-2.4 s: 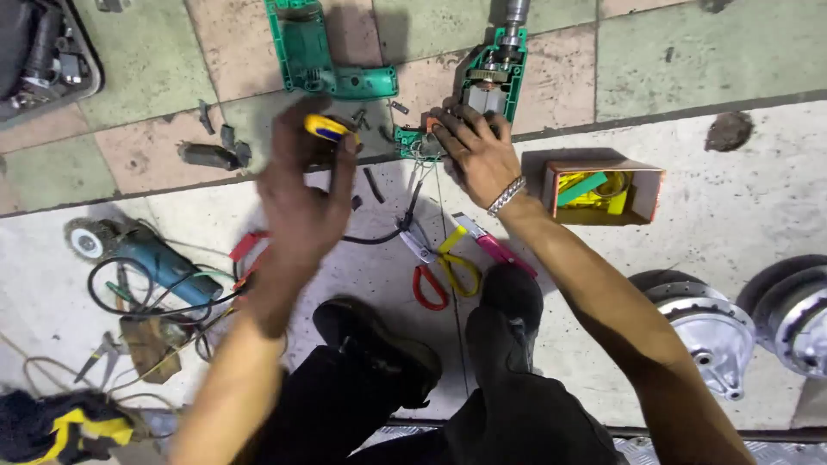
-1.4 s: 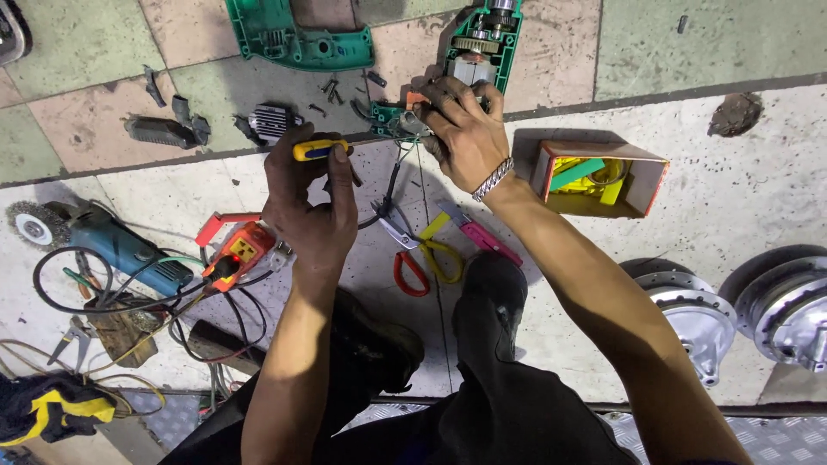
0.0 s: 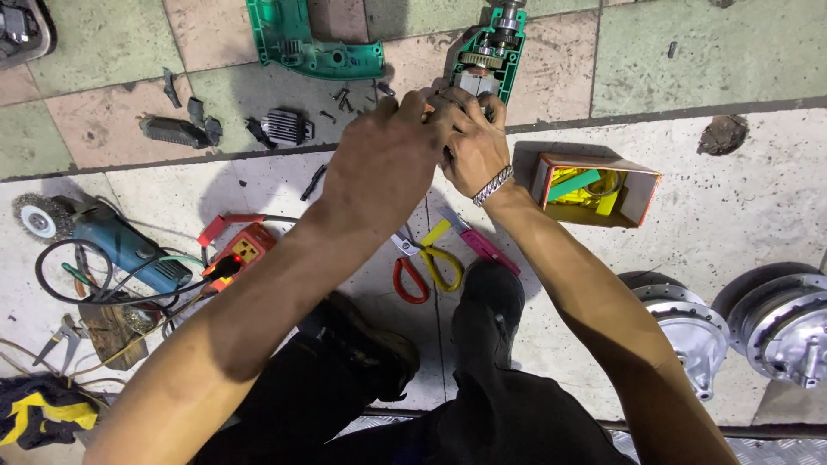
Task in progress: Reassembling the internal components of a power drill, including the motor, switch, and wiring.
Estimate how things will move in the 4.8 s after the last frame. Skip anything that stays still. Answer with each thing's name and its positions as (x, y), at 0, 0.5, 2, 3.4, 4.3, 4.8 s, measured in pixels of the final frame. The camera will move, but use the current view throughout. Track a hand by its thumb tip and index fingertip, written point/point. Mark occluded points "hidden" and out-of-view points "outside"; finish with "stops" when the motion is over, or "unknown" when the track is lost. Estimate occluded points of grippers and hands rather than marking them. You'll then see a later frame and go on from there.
green drill half with motor: (483, 71) (484, 72) (484, 71) (486, 67) (486, 69) (471, 88)
left hand: (414, 138)/(435, 119) (436, 144)/(438, 138) (444, 158)/(433, 168) (432, 141)/(421, 173) (330, 176)/(317, 183) (315, 219)/(309, 211)
right hand: (443, 145)/(434, 123) (439, 142)/(434, 133) (437, 138)/(439, 135) (432, 139)/(433, 125) (437, 149)/(428, 125) (430, 270)/(429, 247)

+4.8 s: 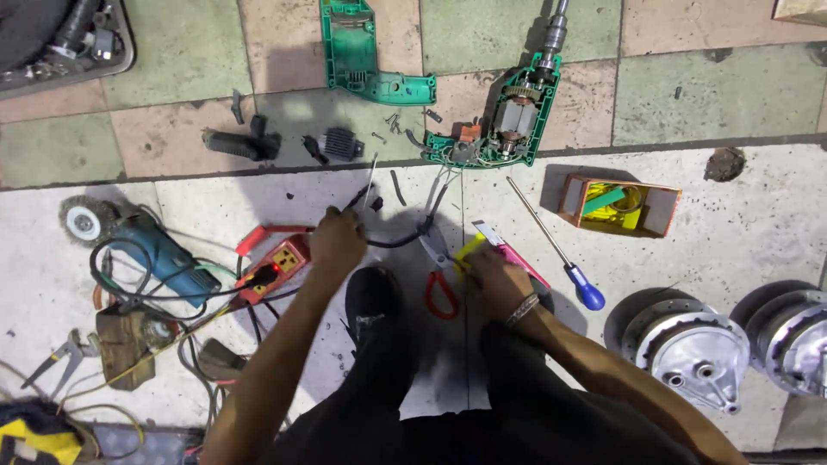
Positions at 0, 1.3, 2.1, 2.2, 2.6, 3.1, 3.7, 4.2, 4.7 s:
yellow-handled screwdriver: (363, 200) (351, 221) stops
red and yellow scissors: (446, 271) (430, 267) (483, 222) (481, 218) (479, 198) (484, 196) (486, 200) (485, 201) (482, 195)
small black part with wire leads: hidden (405, 179) (421, 175) (424, 176) (433, 181) (432, 178) (437, 177) (431, 177) (428, 167)
left hand: (360, 229)/(354, 223) (433, 169)/(428, 168) (453, 170)/(452, 165) (456, 173)/(451, 166) (457, 182)/(455, 172) (457, 175)/(457, 167) (459, 173)/(460, 167) (454, 174)/(454, 169) (455, 162)/(457, 162)
right hand: (466, 280)/(465, 259) (433, 306)/(453, 260) (475, 250)/(493, 217) (479, 237)/(493, 210) (479, 225)/(490, 197) (483, 224)/(493, 191) (479, 221)/(493, 193) (487, 222)/(495, 194) (470, 201)/(476, 210)

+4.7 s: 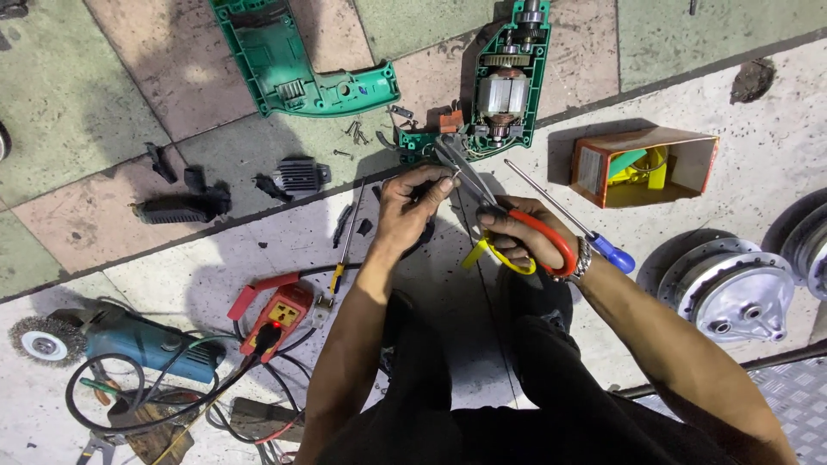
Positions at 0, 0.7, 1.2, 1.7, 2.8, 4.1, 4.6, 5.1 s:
red and yellow scissors: (496, 214) (485, 215) (507, 231) (486, 261) (489, 255) stops
orange trigger switch: (451, 130) (451, 130) (451, 130) (451, 130) (451, 130) (448, 128) (472, 135) (493, 139)
small black part with wire leads: (420, 192) (421, 189) (415, 189) (413, 197) (400, 197) (399, 194) (402, 174) hidden
left hand: (452, 178)/(453, 176) (445, 173)/(449, 175) (434, 178)/(442, 166) (438, 186)/(434, 176) (430, 192)/(426, 183) (424, 189)/(419, 182) (420, 172)/(417, 156) (456, 179)/(470, 161)
right hand: (480, 217)/(489, 224) (468, 222)/(484, 202) (480, 241)/(494, 218) (475, 249)/(480, 222) (431, 191)/(432, 187) (456, 171)/(450, 142) (466, 168)/(474, 137) (475, 174)/(498, 143)

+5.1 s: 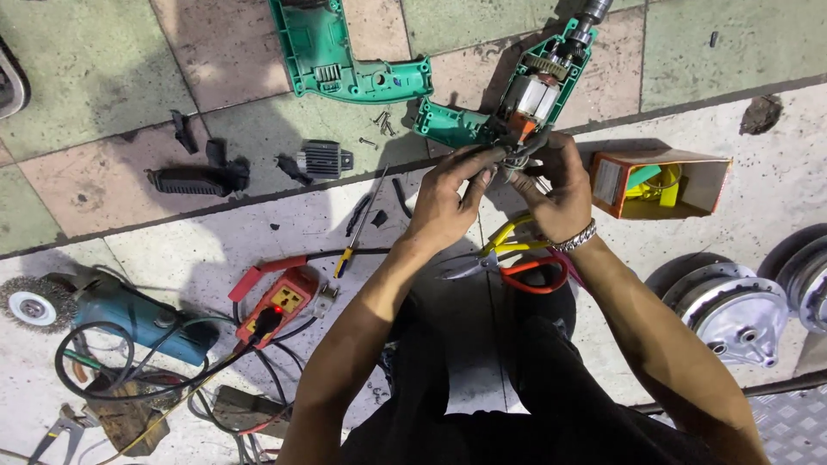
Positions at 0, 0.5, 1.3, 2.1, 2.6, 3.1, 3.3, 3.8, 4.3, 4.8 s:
yellow-handled screwdriver: (351, 244) (351, 244) (351, 244) (351, 244) (351, 244) (351, 244) (351, 244) (369, 208) (443, 264) (626, 174)
red and yellow scissors: (499, 260) (499, 260) (499, 260) (499, 260) (507, 249) (521, 233) stops
orange trigger switch: (519, 142) (484, 139) (467, 126) stops
small black part with wire leads: hidden hidden (432, 180) (414, 153) (403, 170) (401, 171) hidden hidden hidden hidden
blue-handled screwdriver: (594, 247) (594, 247) (594, 247) (594, 247) (594, 247) (574, 207) (581, 208) (559, 222) stops
left hand: (484, 174)/(501, 156) (475, 168)/(468, 143) (460, 177)/(444, 164) (425, 140)/(425, 124) (429, 157)/(423, 151) (419, 169)/(416, 159) (432, 196)/(429, 185) (368, 215)/(363, 209) (416, 236)/(412, 225) (473, 146)/(454, 113)
right hand: (503, 171)/(530, 142) (482, 165)/(499, 129) (479, 214)/(486, 198) (501, 203)/(507, 196) (534, 255)/(541, 240) (598, 255)/(600, 243) (587, 254)/(594, 252) (506, 265)/(516, 252) (467, 287)/(466, 234) (640, 187)/(646, 163)

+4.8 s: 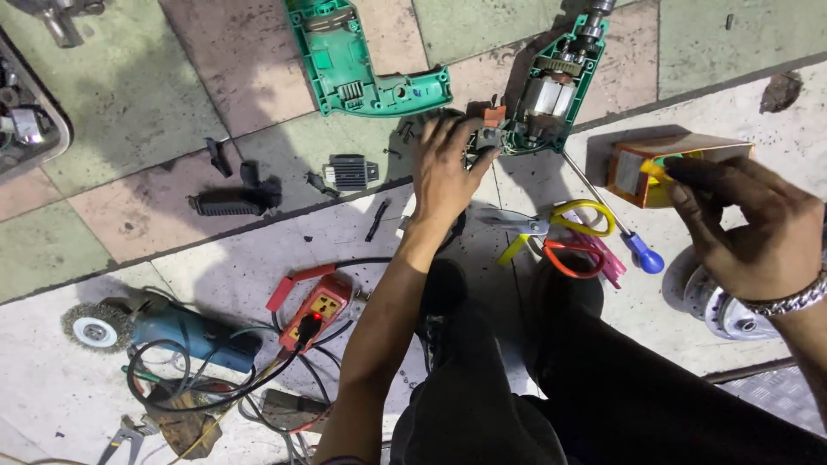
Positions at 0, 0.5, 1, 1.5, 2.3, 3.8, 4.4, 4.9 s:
yellow-handled screwdriver: (654, 169) (610, 157) (594, 154) (595, 158) (568, 167) hidden (608, 138) (501, 133)
small black part with wire leads: hidden hidden hidden hidden hidden (428, 168) (443, 160) (447, 161)
left hand: (499, 151)/(478, 120) (490, 156)/(475, 123) (491, 156)/(479, 125) (491, 158)/(478, 126) (496, 156)/(485, 126) (441, 161)/(430, 150) (456, 155)/(446, 139) (466, 160)/(459, 153)
right hand: (673, 187)/(677, 163) (639, 167)/(629, 149) (618, 163)/(616, 146) (612, 160)/(617, 149) (569, 179)/(578, 162) (525, 171)/(505, 135) (577, 140)/(590, 127) (488, 153)/(489, 135)

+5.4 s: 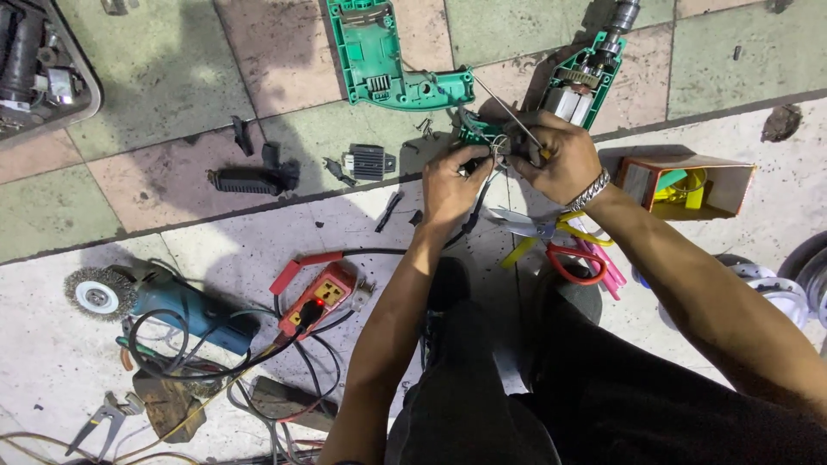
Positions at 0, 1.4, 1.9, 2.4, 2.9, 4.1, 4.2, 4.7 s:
yellow-handled screwdriver: (536, 143) (543, 138) (543, 138) (536, 139) (534, 141) (583, 156) stops
orange trigger switch: (513, 142) (521, 136) (521, 140) (516, 137) (514, 137) (529, 144) (533, 143) (539, 146)
black power cord: (457, 236) (457, 236) (464, 227) (389, 242) (378, 240) (402, 245) stops
small black part with wire leads: (470, 165) (398, 143) stops
left hand: (491, 162)/(489, 155) (415, 137)/(409, 140) (502, 170)/(487, 160) (484, 152)/(493, 147) (484, 148)/(493, 138) (513, 160)/(516, 145) (515, 161)/(518, 150) (514, 165)/(521, 156)
right hand: (508, 159)/(535, 163) (510, 153)/(543, 159) (510, 152)/(539, 158) (506, 154)/(532, 154) (508, 157)/(526, 151) (531, 168)/(574, 182) (539, 172)/(578, 187) (538, 167)/(565, 175)

